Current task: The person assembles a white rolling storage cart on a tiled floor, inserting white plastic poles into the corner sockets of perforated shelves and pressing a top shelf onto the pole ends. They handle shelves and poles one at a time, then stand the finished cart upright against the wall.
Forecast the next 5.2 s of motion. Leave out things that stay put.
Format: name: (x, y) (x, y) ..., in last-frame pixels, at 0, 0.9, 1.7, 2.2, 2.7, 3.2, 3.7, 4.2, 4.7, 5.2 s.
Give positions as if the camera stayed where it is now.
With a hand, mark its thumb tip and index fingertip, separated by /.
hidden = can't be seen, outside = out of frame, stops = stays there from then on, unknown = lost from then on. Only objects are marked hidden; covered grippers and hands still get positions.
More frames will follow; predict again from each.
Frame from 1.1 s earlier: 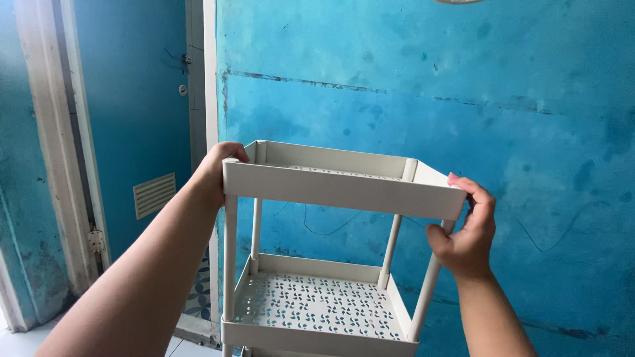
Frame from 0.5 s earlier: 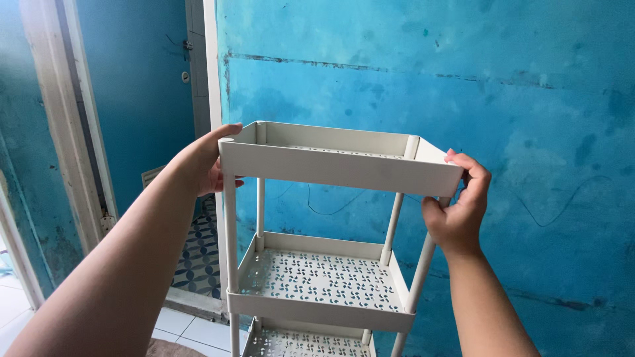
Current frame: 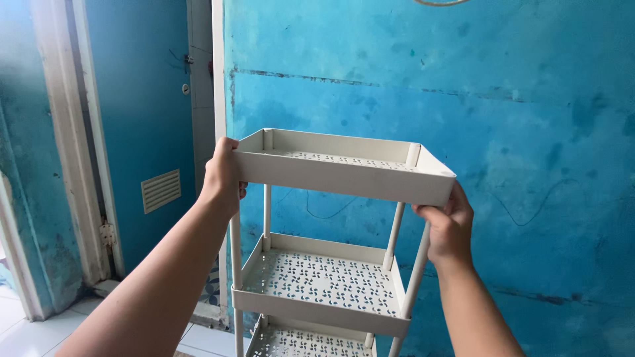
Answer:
white plastic tiered storage cart: (326, 260) (312, 243) (308, 227) (301, 227) (306, 235) (339, 247) (361, 235) (348, 239) (343, 234) (345, 225)
left hand: (234, 143)/(246, 159) (291, 129)/(291, 150) (280, 135)/(275, 151) (284, 142)/(280, 154) (322, 144)/(318, 156) (377, 151)/(367, 165) (395, 155)/(382, 160) (293, 145)/(273, 131) (300, 141)/(295, 141) (301, 171)/(294, 163)
right hand: (422, 207)/(425, 178) (361, 209)/(390, 178) (377, 170)/(386, 143) (367, 175)/(383, 154) (372, 189)/(387, 172) (414, 163)/(398, 171) (444, 159)/(426, 171) (444, 159)/(425, 169) (455, 157)/(437, 169) (455, 196)/(437, 198)

